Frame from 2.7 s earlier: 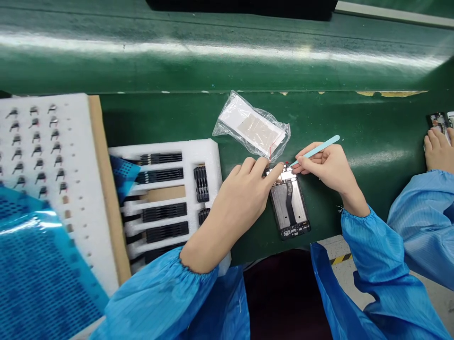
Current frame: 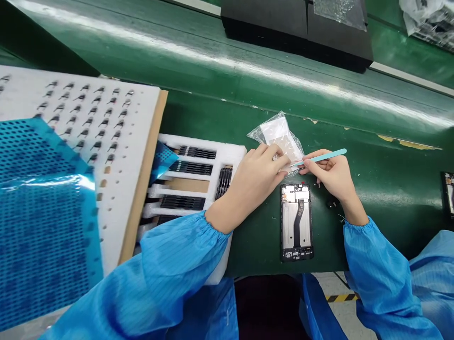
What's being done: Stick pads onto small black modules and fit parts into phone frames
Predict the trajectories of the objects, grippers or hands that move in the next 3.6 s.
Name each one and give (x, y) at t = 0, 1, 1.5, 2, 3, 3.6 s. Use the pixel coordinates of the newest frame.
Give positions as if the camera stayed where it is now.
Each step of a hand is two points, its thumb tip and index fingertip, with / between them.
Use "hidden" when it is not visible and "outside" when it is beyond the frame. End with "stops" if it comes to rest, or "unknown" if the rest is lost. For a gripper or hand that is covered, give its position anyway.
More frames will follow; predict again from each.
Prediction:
light blue tweezers: (320, 158) (344, 197) (334, 187) (334, 187) (332, 193) (370, 210)
left hand: (283, 168)/(285, 166) (282, 178)/(293, 178) (282, 192)/(293, 187) (283, 192)/(297, 184) (281, 192)/(297, 185) (293, 197)/(298, 181)
right hand: (301, 161)/(303, 162) (323, 194)/(323, 193) (312, 184)/(314, 184) (312, 185)/(314, 185) (312, 191)/(310, 191) (345, 201)/(344, 198)

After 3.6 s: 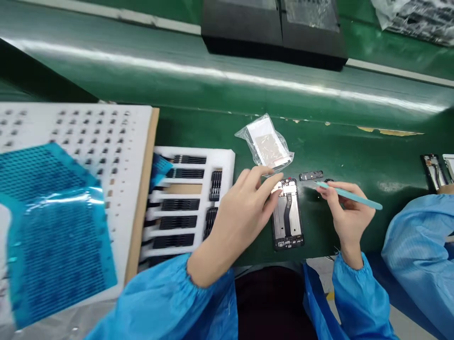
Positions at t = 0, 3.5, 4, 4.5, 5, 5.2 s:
light blue tweezers: (348, 195) hidden hidden (348, 219) (332, 233) (326, 230)
blue sheet of adhesive pads: (62, 253) (68, 263) (56, 265) hidden (282, 272) (276, 270)
left hand: (278, 190)/(281, 175) (37, 213)/outside (5, 221)/outside unknown

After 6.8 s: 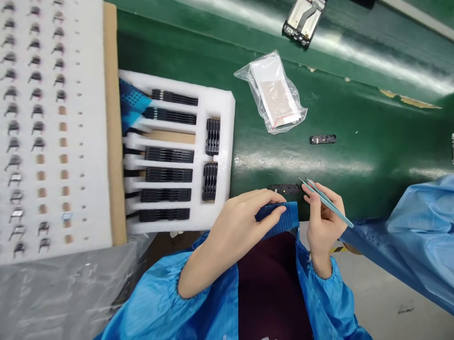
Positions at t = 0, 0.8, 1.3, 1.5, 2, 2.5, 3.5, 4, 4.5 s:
light blue tweezers: (328, 202) (325, 206) (323, 207) (324, 207) (329, 203) (325, 205) (322, 213) (321, 213) (328, 205)
right hand: (315, 194)/(318, 186) (305, 211)/(305, 202) (303, 212)/(304, 203) (303, 212)/(303, 203) (308, 202)/(310, 196) (307, 199)/(305, 194) (305, 202)/(303, 197) (304, 201)/(302, 197) (315, 196)/(302, 189)

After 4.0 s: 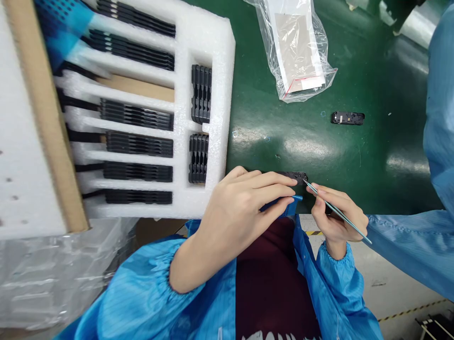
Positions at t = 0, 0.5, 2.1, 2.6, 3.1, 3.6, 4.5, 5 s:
light blue tweezers: (338, 212) (350, 205) (406, 133) (342, 183) (343, 190) (338, 194) (332, 203) (346, 193)
small black module: (292, 178) (292, 179) (351, 112) stops
left hand: (289, 193)/(294, 196) (286, 195)/(291, 197) (287, 186)/(289, 188) (283, 197)/(289, 196) (279, 194)/(283, 193) (280, 194)/(284, 192) (280, 192)/(283, 193) (282, 198)/(285, 199)
right hand: (315, 193)/(317, 190) (334, 191)/(320, 181) (392, 127)/(367, 123) (352, 179)/(323, 185) (323, 188)/(315, 184) (312, 200)/(311, 183) (301, 202)/(303, 195) (317, 187)/(320, 182)

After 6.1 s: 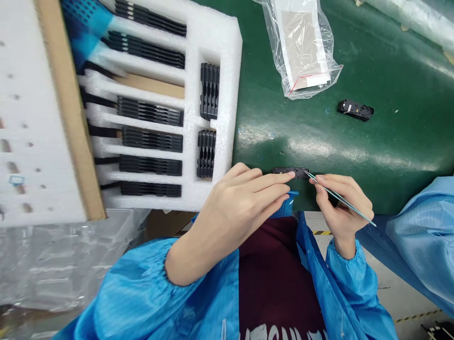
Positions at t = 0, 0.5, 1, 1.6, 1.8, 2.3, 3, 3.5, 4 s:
light blue tweezers: (340, 198) (360, 201) (333, 152) (452, 94) (389, 154) (348, 178) (335, 194) (334, 195) (340, 193)
small black module: (291, 173) (291, 170) (301, 162) (359, 105) stops
left hand: (286, 193)/(288, 194) (281, 188)/(283, 187) (281, 181)/(281, 182) (283, 181)/(284, 183) (285, 187)/(287, 188) (281, 189)/(285, 187) (282, 184)/(285, 188) stops
right hand: (317, 185)/(315, 181) (342, 177)/(322, 163) (315, 160)/(316, 164) (416, 108)/(395, 98) (385, 161)/(350, 159) (353, 171)/(330, 169) (308, 195)/(312, 188) (308, 195)/(310, 189) (314, 192)/(319, 188)

